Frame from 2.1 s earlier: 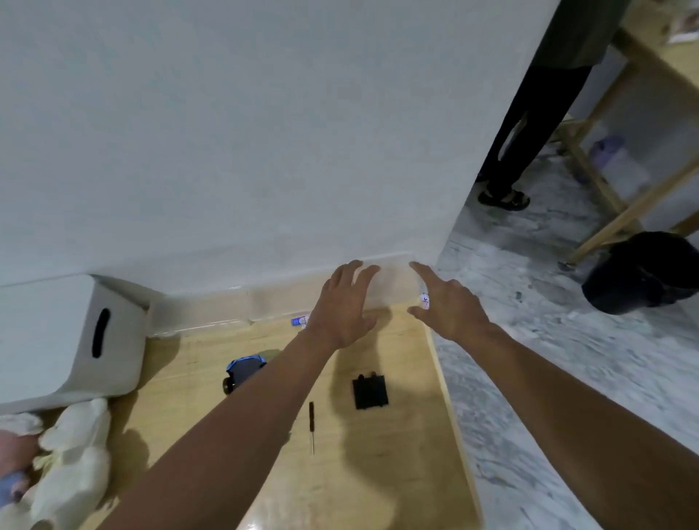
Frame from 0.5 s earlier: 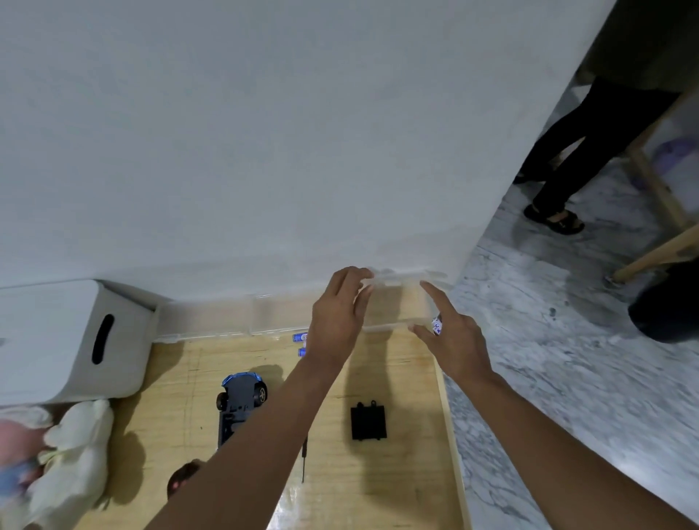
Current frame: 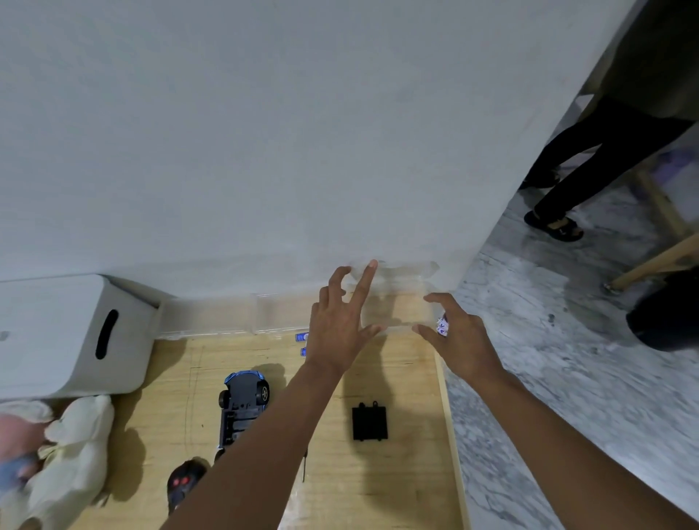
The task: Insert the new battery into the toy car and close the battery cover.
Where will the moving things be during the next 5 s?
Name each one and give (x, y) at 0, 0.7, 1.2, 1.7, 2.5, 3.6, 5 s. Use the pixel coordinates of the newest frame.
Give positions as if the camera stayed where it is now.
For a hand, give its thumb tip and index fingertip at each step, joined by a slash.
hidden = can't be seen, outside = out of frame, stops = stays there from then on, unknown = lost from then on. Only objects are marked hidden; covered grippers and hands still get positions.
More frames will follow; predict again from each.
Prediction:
blue toy car: (242, 411) (242, 411) (242, 411) (242, 411) (242, 411) (230, 430) (226, 423)
bunch of old blue batteries: (442, 326) (392, 309) (384, 302) stops
small transparent lidded box: (400, 303) (397, 295) (397, 304) (397, 307) (395, 306) (386, 310) (386, 310)
left hand: (389, 324)/(367, 264) (386, 326)/(367, 264) (390, 323)/(368, 265) (373, 347)/(373, 304) (373, 343)/(381, 314) (239, 465)/(235, 377) (234, 458)/(231, 371)
right hand: (414, 325)/(424, 302) (385, 316)/(377, 307) (424, 296)/(424, 277) (425, 313)/(417, 301) (408, 334)/(411, 314) (328, 376)/(321, 368) (312, 356)/(304, 336)

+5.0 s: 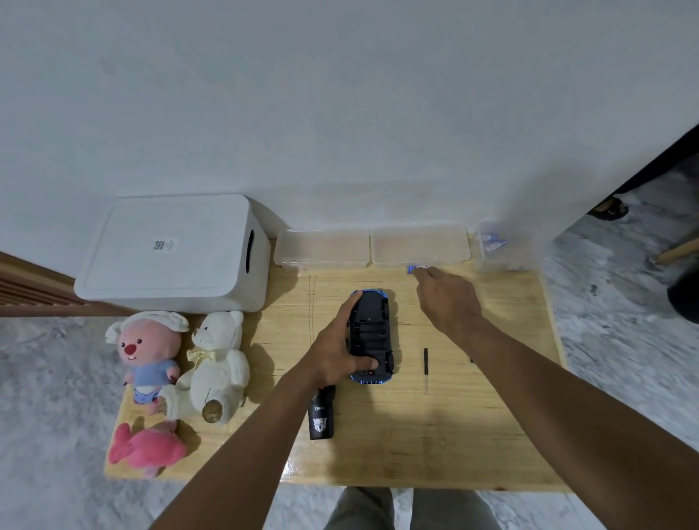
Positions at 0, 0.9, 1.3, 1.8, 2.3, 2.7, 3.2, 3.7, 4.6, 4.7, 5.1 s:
blue toy car: (370, 335) (372, 324) (383, 321) (383, 325) (382, 325) (382, 322) (388, 333) (393, 336) (399, 329) stops
blue and white battery: (415, 269) (405, 298) (387, 301) (388, 313) (378, 315) (379, 312) (384, 321) (389, 321) (398, 319) stops
blue and white battery: hidden hidden hidden (424, 311) (425, 307) (427, 304) (406, 311) (388, 329) (403, 330) stops
left hand: (370, 369)/(359, 294) (374, 356)/(361, 280) (385, 352)/(368, 273) (386, 358)/(367, 277) (388, 360)/(365, 275) (384, 359)/(364, 278) (389, 373)/(371, 287) (395, 375)/(375, 288) (402, 369)/(382, 285) (404, 371)/(382, 287) (404, 374)/(380, 290)
right hand: (432, 286)/(420, 269) (403, 306)/(403, 292) (384, 308)/(383, 296) (383, 318)/(402, 308) (391, 312)/(397, 316) (409, 308)/(408, 299) (389, 315)/(389, 315) (375, 340)/(371, 325) (381, 332)/(399, 325) (386, 332)/(397, 327) (428, 319)/(419, 305)

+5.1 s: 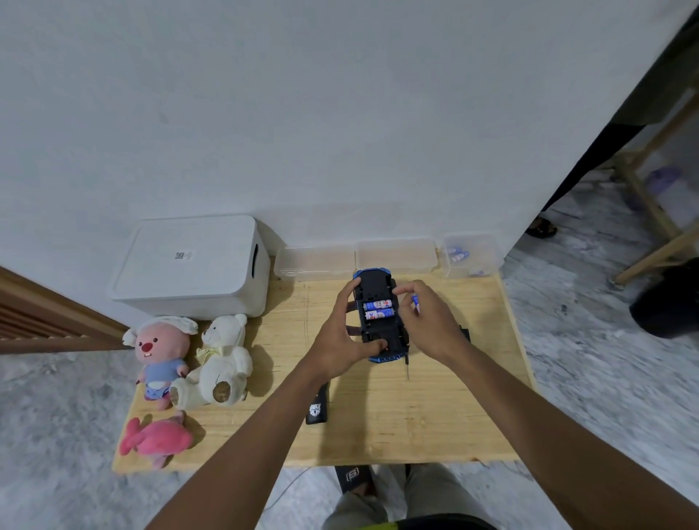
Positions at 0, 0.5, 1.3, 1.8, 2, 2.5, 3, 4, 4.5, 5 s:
blue toy car: (380, 315) (381, 323) (380, 312) (385, 312) (386, 310) (406, 314) (410, 308) (397, 298) (392, 295) (374, 299)
black battery cover: (465, 334) (465, 334) (465, 334) (465, 334) (465, 334) (458, 338) (464, 299) (398, 291) (393, 289) (375, 295)
blue and white battery: (378, 305) (378, 311) (379, 302) (383, 303) (385, 301) (405, 304) (409, 298) hidden hidden hidden
blue and white battery: (379, 314) (379, 320) (381, 311) (384, 311) (386, 309) (406, 312) (410, 306) hidden hidden hidden
blue and white battery: (415, 303) (401, 308) (383, 318) (383, 320) (388, 317) (406, 320) (411, 314) hidden hidden hidden
left hand: (384, 347)/(362, 281) (386, 358)/(363, 288) (389, 347)/(364, 278) (387, 346)/(368, 277) (389, 342)/(372, 277) (406, 344)/(392, 282) (412, 337)/(396, 275) (396, 329)/(384, 262) (391, 327)/(379, 262) (373, 330)/(361, 268)
right hand: (401, 303)/(393, 291) (396, 314)/(400, 293) (383, 317)/(396, 318) (392, 313)/(399, 312) (422, 294)/(421, 296) (457, 356)/(453, 329) (455, 317)/(462, 298) (396, 307)/(395, 280) (388, 294)/(388, 279) (420, 279)/(415, 276)

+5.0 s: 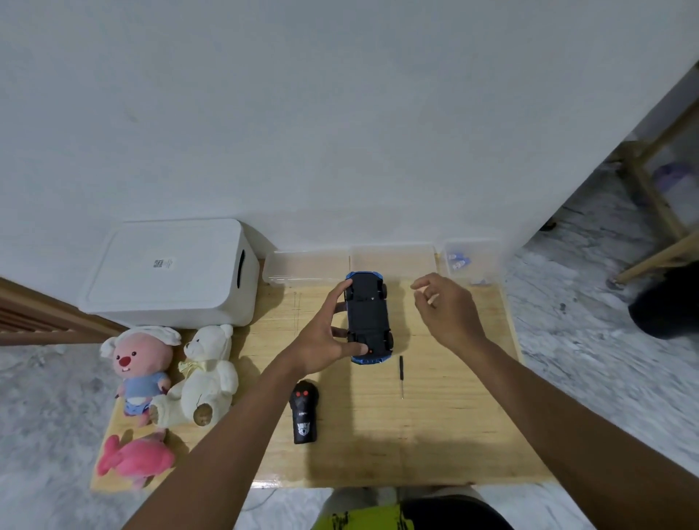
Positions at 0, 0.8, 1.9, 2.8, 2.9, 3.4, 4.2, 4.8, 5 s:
blue toy car: (368, 317) (350, 328) (361, 311) (359, 303) (360, 303) (348, 307) (348, 327) (355, 335) (352, 338)
black battery cover: (368, 316) (348, 326) (354, 308) (353, 302) (354, 302) (337, 307) (335, 332) (344, 344) (339, 348)
small black screwdriver: (401, 374) (399, 327) (373, 266) (367, 257) (367, 255) (355, 258) (350, 277) (363, 284) (362, 289)
left hand: (366, 351)/(354, 282) (348, 361)/(338, 294) (358, 345)/(349, 273) (356, 338)/(345, 264) (357, 339)/(347, 263) (344, 342)/(334, 262) (341, 368)/(333, 279) (351, 372)/(340, 284) (347, 375)/(336, 287)
right hand: (418, 294)/(412, 291) (399, 318)/(401, 318) (375, 269)/(375, 261) (368, 252)/(373, 251) (365, 251)/(368, 248) (360, 250)/(354, 243) (349, 263)/(346, 257) (370, 270)/(362, 262) (371, 274)/(371, 273)

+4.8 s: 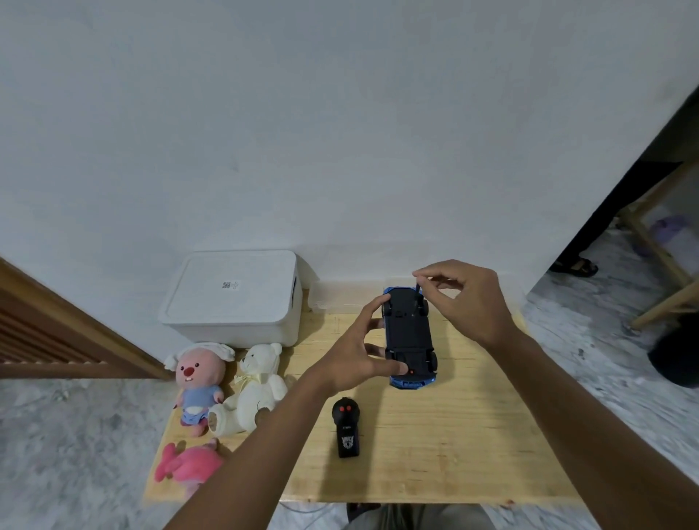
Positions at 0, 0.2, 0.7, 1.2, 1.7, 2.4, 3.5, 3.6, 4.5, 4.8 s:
blue toy car: (408, 338) (406, 340) (398, 345) (395, 339) (388, 333) (393, 325) (393, 318) (392, 316) (384, 320) (385, 324)
black battery cover: (408, 333) (406, 335) (398, 339) (395, 334) (389, 329) (393, 322) (394, 316) (392, 314) hidden hidden
small black screwdriver: (418, 291) (418, 294) (409, 296) (402, 291) (396, 287) (400, 283) hidden hidden hidden hidden
left hand: (406, 369)/(394, 296) (403, 371)/(391, 297) (398, 376)/(382, 303) (395, 371)/(380, 298) (389, 363)/(373, 294) (393, 355)/(377, 287) (394, 352)/(378, 282) (394, 350)/(376, 280) (377, 312)/(371, 282) (373, 312)/(376, 286)
right hand: (422, 281)/(415, 275) (423, 284)/(424, 283) (412, 286)/(413, 284) (405, 284)/(399, 277) (399, 280)/(393, 275) (399, 273)/(396, 267) (428, 249)/(423, 245) (428, 277)/(411, 275) (378, 333)/(389, 292) (390, 333)/(399, 287)

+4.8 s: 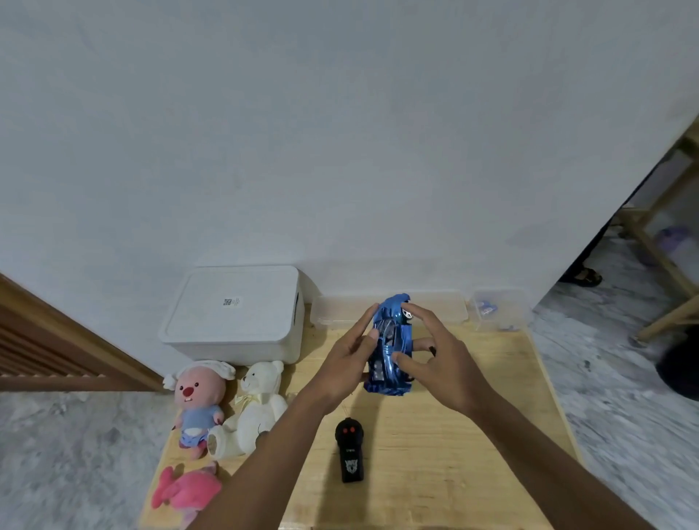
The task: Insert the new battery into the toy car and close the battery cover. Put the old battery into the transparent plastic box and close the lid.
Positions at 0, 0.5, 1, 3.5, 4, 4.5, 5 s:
blue toy car: (390, 344) (410, 383) (424, 403) stops
long transparent lidded box: (347, 311) (347, 311) (347, 311) (353, 298) (352, 298) (351, 300) (350, 304)
left hand: (377, 330)/(379, 302) (408, 371)/(401, 348) (420, 398)/(412, 373) (336, 318)/(325, 277) (330, 322)/(327, 274) (334, 324)/(322, 284) (335, 344)/(327, 313)
right hand: (395, 352)/(403, 304) (417, 394)/(419, 359) (430, 418)/(435, 386) (354, 308)/(354, 305) (358, 310)/(352, 304) (377, 305)/(373, 288) (384, 322)/(375, 314)

